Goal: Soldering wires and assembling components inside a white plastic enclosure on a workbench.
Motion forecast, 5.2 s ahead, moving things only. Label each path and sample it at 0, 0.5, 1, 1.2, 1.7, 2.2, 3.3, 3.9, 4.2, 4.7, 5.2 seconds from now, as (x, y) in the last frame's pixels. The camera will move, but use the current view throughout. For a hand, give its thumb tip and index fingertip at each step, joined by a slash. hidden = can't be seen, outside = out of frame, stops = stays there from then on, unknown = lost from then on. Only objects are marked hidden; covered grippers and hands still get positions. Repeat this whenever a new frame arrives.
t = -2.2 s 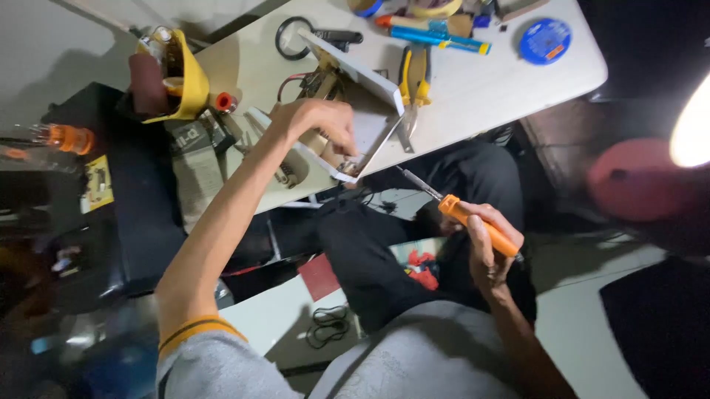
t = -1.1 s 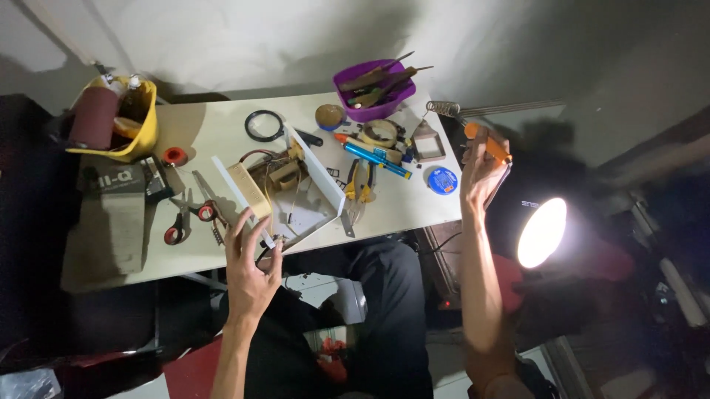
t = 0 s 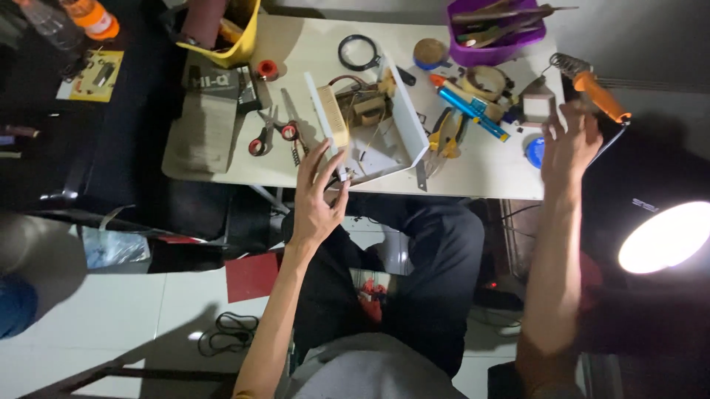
white open electronics enclosure: (366, 122) (370, 119) (370, 118) (369, 116) (368, 122) (368, 122) (370, 121) (373, 115) (378, 115) (379, 121) (381, 126)
left hand: (348, 178)/(343, 149) (348, 180)/(345, 151) (348, 180)/(345, 151) (348, 181)/(342, 152) (360, 215)/(364, 211) (354, 182)/(330, 160) (348, 124)/(312, 99) (356, 140)/(312, 95) (357, 146)/(313, 105) (356, 155)/(314, 109) (354, 162)/(313, 116)
right hand: (574, 101)/(573, 105) (359, 179)/(361, 169) (359, 178)/(364, 174) (358, 176)/(364, 175) (361, 180)/(366, 180) (360, 177)/(360, 168) (426, 138)/(424, 135) (432, 164)/(435, 148) (437, 175)/(439, 156) (550, 140)/(550, 128) (504, 182)/(484, 186)

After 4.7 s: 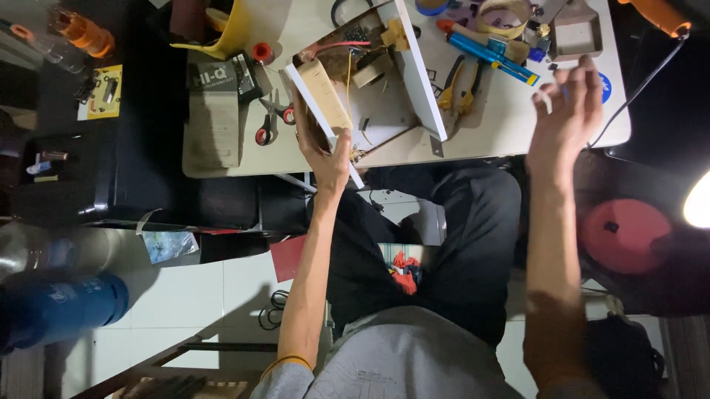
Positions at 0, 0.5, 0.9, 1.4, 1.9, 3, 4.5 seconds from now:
orange soldering iron: (657, 10) (657, 10) (657, 10) (657, 10) (657, 10) (636, 7) (418, 204)
right hand: (581, 73)/(583, 58) (528, 134)/(505, 142) (523, 161)/(510, 169) (471, 205)/(467, 205) (473, 204)/(470, 204) (643, 12)/(659, 14) (416, 206)/(426, 200)

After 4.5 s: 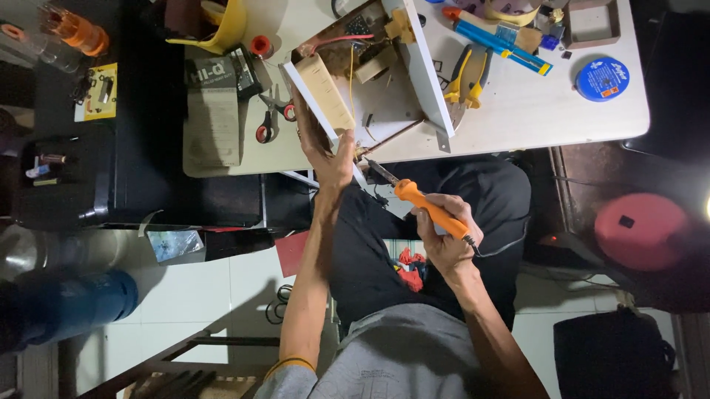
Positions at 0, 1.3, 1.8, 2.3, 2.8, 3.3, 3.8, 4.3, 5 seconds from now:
orange soldering iron: (422, 201) (421, 199) (427, 190) (412, 187) (416, 192) (430, 183) (414, 199) (436, 173) (431, 179)
right hand: (419, 206)/(429, 199) (422, 209)/(431, 201) (428, 198)/(441, 190) (413, 200)/(409, 181) (418, 212)/(407, 183) (432, 181)/(428, 177) (414, 215)/(402, 193) (433, 168)/(427, 174) (433, 176)/(423, 173)

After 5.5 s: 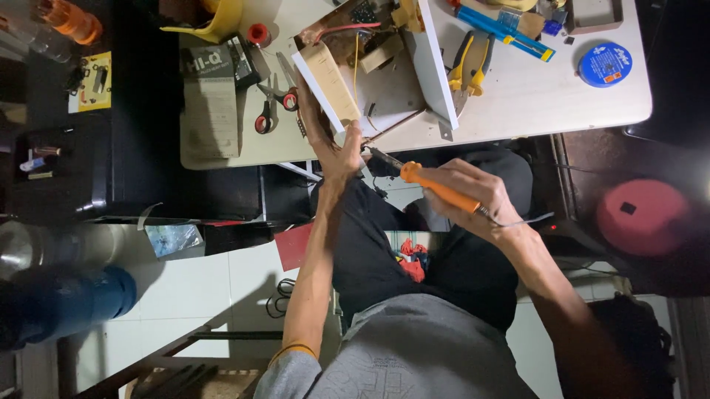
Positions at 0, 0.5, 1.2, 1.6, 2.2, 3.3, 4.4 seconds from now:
orange soldering iron: (426, 181) (433, 191) (426, 196) (427, 192) (411, 208) (428, 188) (427, 181)
right hand: (430, 196)/(420, 171) (436, 194)/(430, 175) (422, 200)/(417, 183) (426, 194)/(418, 180) (406, 217)/(407, 196) (428, 202)/(414, 182) (424, 190)/(409, 174)

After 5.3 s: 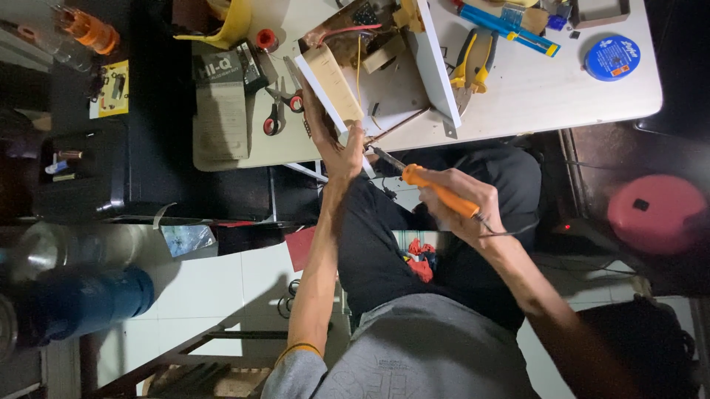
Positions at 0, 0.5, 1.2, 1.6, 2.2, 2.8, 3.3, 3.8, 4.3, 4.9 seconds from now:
orange soldering iron: (428, 184) (440, 163) (443, 159) (431, 179) (431, 183) (422, 190) (418, 187) (426, 184) (420, 188) (414, 189)
right hand: (421, 192)/(414, 173) (436, 157)/(429, 146) (446, 152)/(438, 153) (428, 190)/(418, 173) (421, 187)/(416, 169) (428, 191)/(422, 175) (427, 187)/(416, 176) (437, 183)/(426, 170) (431, 186)/(418, 174) (427, 188)/(414, 179)

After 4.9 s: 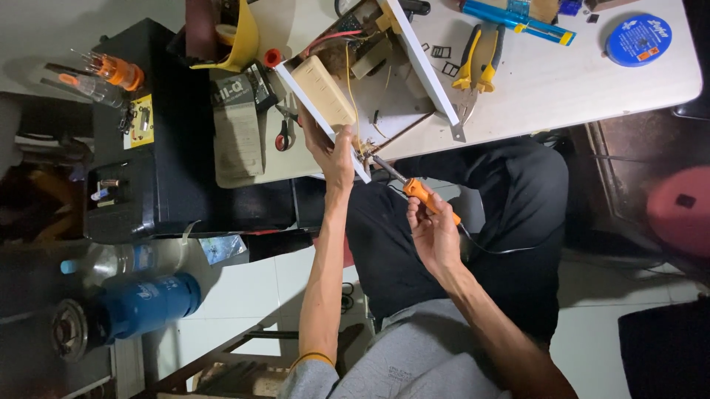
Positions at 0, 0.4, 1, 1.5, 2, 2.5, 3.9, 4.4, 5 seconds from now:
orange soldering iron: (423, 195) (411, 195) (422, 194) (438, 193) (446, 196) (435, 193) (431, 189) (415, 182) (411, 152)
left hand: (351, 126)/(300, 91) (351, 124)/(300, 90) (350, 125)/(299, 89) (352, 127)/(297, 88) (356, 133)/(296, 98) (358, 135)/(299, 102) (354, 132)/(295, 100) (354, 135)/(294, 99) (354, 144)/(294, 97)
right hand: (435, 195)/(423, 185) (426, 198)/(413, 193) (436, 196)/(425, 184) (451, 195)/(441, 183) (432, 198)/(438, 182) (424, 193)/(425, 183) (421, 187)/(422, 177) (405, 183)/(402, 167) (401, 158)/(406, 139)

